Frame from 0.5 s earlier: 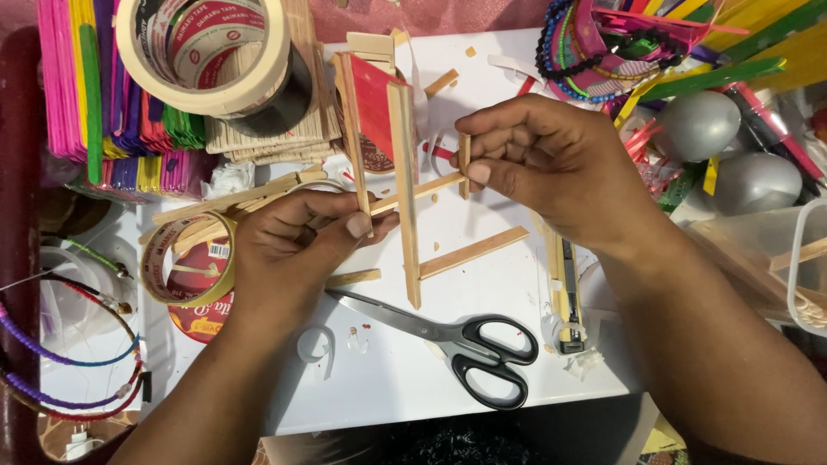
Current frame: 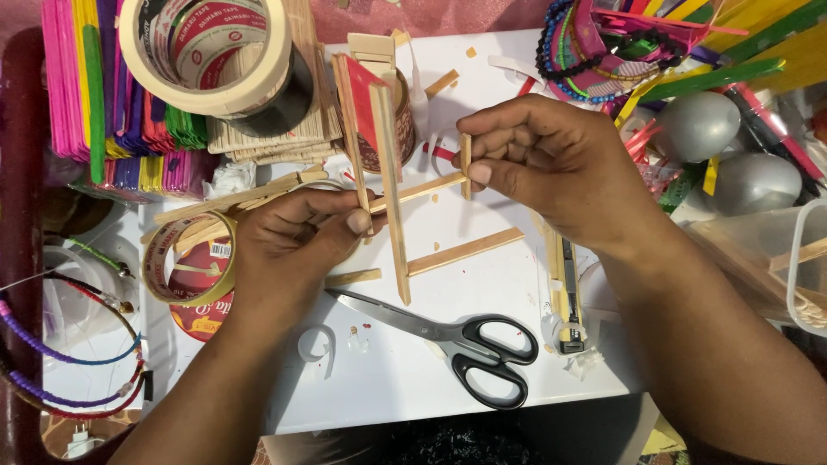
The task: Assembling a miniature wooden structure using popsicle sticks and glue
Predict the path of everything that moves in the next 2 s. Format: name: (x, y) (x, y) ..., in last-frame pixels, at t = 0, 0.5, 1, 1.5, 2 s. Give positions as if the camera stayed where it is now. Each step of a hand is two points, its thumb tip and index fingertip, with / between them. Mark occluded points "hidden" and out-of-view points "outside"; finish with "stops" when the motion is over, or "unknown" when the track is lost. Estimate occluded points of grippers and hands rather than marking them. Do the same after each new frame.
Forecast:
popsicle stick frame with red panel: (398, 194) (393, 216) (402, 244) (422, 247) (416, 246)
left hand: (364, 218)/(359, 200) (365, 217)/(362, 208) (377, 237)/(373, 228) (385, 239)/(384, 224) (385, 244)/(376, 231)
right hand: (471, 174)/(464, 132) (474, 179)/(457, 140) (485, 196)/(463, 157) (486, 209)/(465, 175) (487, 207)/(464, 175)

